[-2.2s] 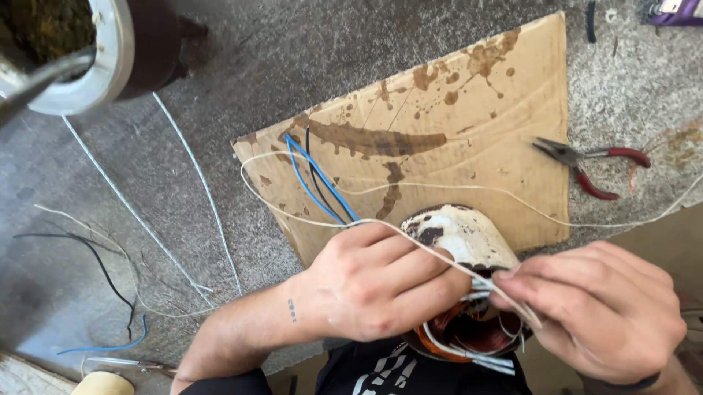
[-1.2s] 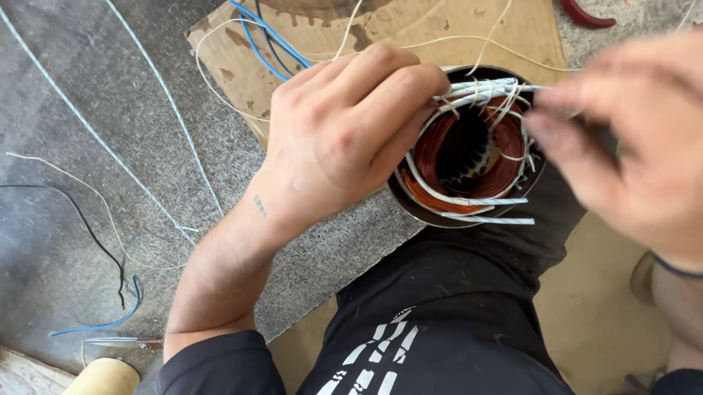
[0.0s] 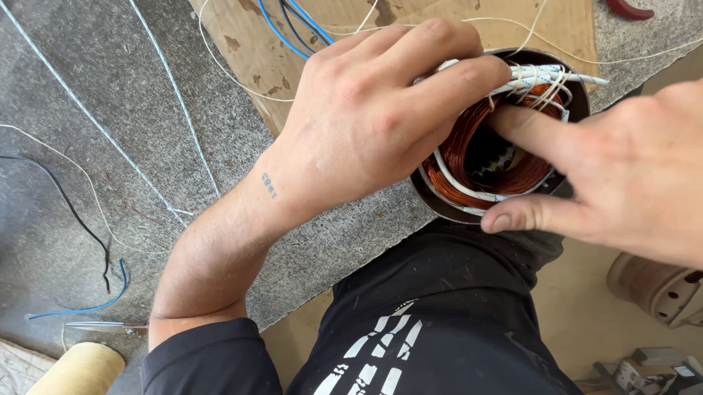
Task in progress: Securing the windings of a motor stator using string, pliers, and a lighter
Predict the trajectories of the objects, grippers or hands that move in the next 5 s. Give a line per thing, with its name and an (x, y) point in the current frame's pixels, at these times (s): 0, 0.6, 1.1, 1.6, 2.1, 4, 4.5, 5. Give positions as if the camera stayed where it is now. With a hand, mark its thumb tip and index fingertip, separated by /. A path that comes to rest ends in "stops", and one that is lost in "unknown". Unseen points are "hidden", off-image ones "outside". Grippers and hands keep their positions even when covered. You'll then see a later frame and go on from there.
motor stator with copper windings: (502, 136) (523, 128) (511, 134) (514, 128) (529, 124) outside outside (509, 122)
red-handled needle-nose pliers: (627, 10) (627, 10) (627, 10) (627, 10) (627, 10) (627, 10) (608, 14) (668, 169)
length of cream lacing string: (500, 21) (502, 14) (462, 22) (390, 50) (420, 40) (322, 78) (342, 70) (275, 94)
left hand: (457, 68)/(491, 74) (483, 68)/(504, 62) (490, 109)/(493, 56) (480, 85)/(480, 31) (541, 55)/(547, 39) outside/(472, 10) outside (488, 70)/(491, 34)
right hand: (482, 226)/(505, 121) (534, 255)/(502, 154) (531, 54)/(507, 41) (519, 58)/(499, 53) (526, 53)/(510, 49) unknown

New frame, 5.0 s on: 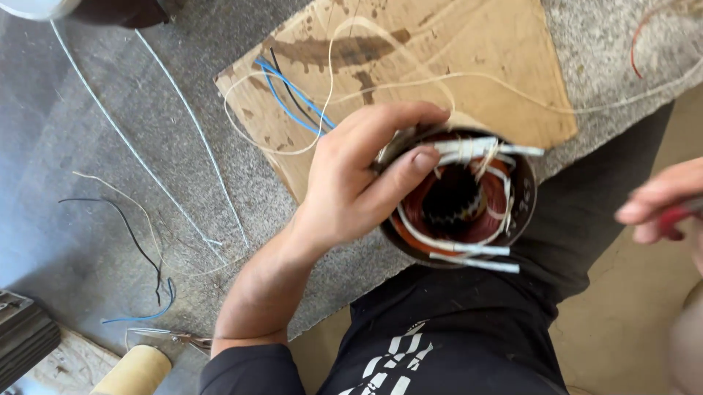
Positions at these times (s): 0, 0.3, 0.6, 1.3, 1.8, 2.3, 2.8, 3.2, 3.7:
red-handled needle-nose pliers: (681, 212) (537, 280) (492, 248) (477, 231) (488, 211) (479, 215) (470, 228) (482, 226) (490, 228)
left hand: (431, 154)/(440, 118) (436, 157)/(446, 131) (434, 158)/(445, 133) (430, 155)/(428, 138) (435, 154)/(437, 136) (434, 147)/(442, 126) (427, 149)/(449, 136) (428, 147)/(445, 145) (426, 144)/(442, 141)
right hand: (670, 222)/(639, 199) (563, 243)/(545, 207) (541, 202)/(542, 199) (526, 176)/(554, 207) (513, 173)/(548, 178) (517, 193)/(534, 192) (506, 201)/(532, 217) (516, 204)/(538, 213) (527, 193)/(530, 211)

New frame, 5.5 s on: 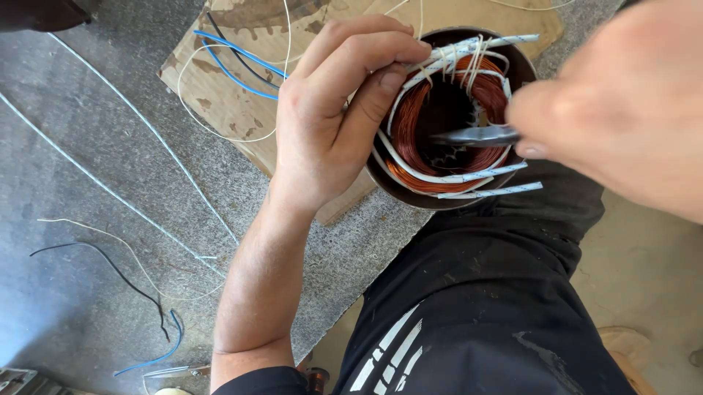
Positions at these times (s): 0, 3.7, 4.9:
motor stator with copper windings: (453, 117) (458, 129) (386, 39)
red-handled needle-nose pliers: (500, 135) (539, 111) (586, 85)
left hand: (395, 65)/(420, 53) (408, 69)/(406, 86) (350, 76)/(381, 73)
right hand: (585, 158)/(575, 140) (553, 114)/(539, 107) (582, 82)/(581, 67)

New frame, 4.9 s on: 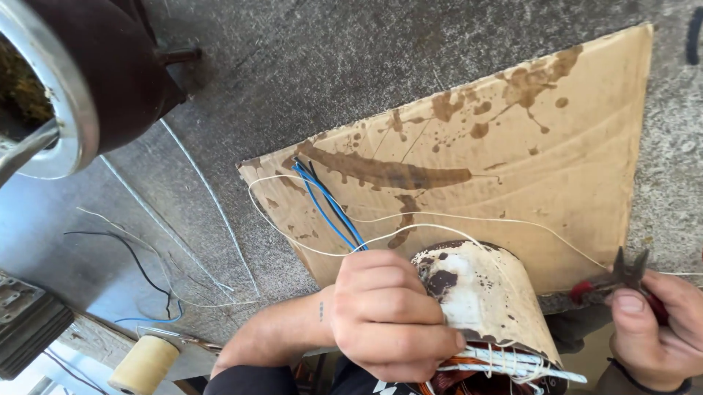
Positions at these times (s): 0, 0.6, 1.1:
motor stator with copper windings: (483, 318) (478, 377) outside
red-handled needle-nose pliers: (626, 289) (594, 268) (601, 356)
left hand: (438, 355)/(463, 338) (444, 344)/(456, 335) (453, 342)/(466, 340)
right hand: (624, 288)/(632, 265) (593, 264)/(610, 246) (538, 350)/(546, 301)

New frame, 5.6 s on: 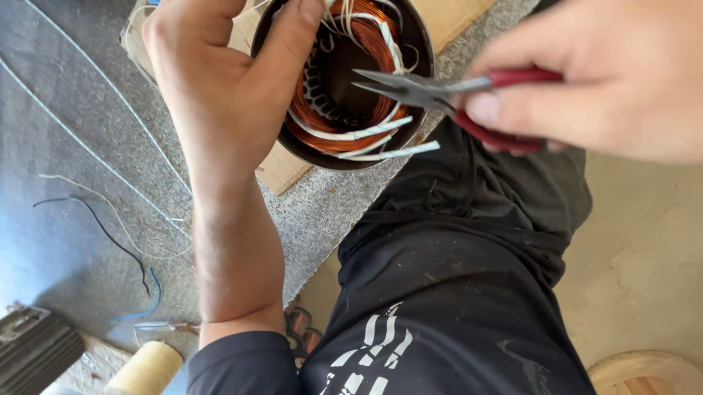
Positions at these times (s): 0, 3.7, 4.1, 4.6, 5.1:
motor stator with copper windings: hidden (345, 63) (344, 62) (329, 56) (332, 44)
red-handled needle-nose pliers: (453, 97) (356, 32) (439, 19) (604, 55) outside
right hand: (477, 106)/(478, 133) outside/(476, 27) outside (609, 54)/(576, 51) outside

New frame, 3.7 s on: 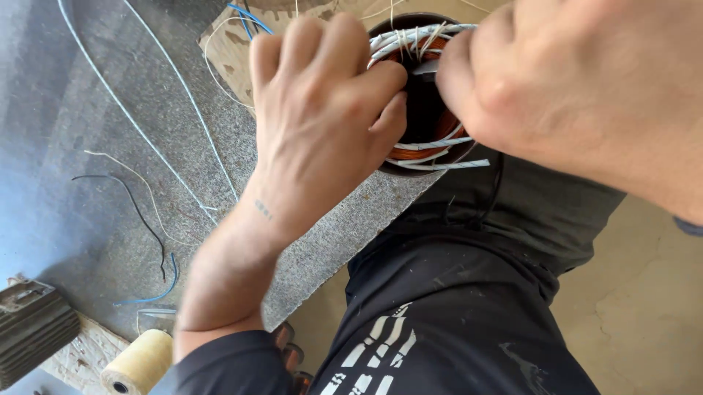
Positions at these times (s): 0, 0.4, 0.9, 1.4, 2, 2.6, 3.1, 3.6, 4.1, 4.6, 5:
motor stator with copper windings: (423, 93) (412, 92) (402, 86) (404, 76) (407, 77) (390, 98) (394, 105) (405, 114) (415, 116) (408, 114) (417, 113)
red-handled needle-nose pliers: (428, 69) (492, 68) (624, 113) (633, 25) outside outside outside outside outside hidden hidden
length of cream lacing string: (214, 71) (214, 71) (214, 71) (214, 71) (214, 71) (214, 71) (214, 71) (214, 71) (214, 71) (411, 61) (394, 79)
left hand: (393, 82)/(376, 93) (359, 89)/(371, 111) (346, 74)/(376, 109) (357, 60)/(371, 106) (362, 62)/(375, 109) (343, 131)/(362, 139) (375, 113)/(365, 125) (406, 131)/(379, 159) (431, 143)/(375, 164) (432, 135)/(369, 144) (443, 134)/(384, 146)
right hand: (552, 42)/(532, 79) (583, 32)/(574, 51) (628, 112)/(600, 107) (636, 29)/(620, 17) outside outside outside outside outside (461, 19)/(429, 37) (421, 70)/(416, 79)

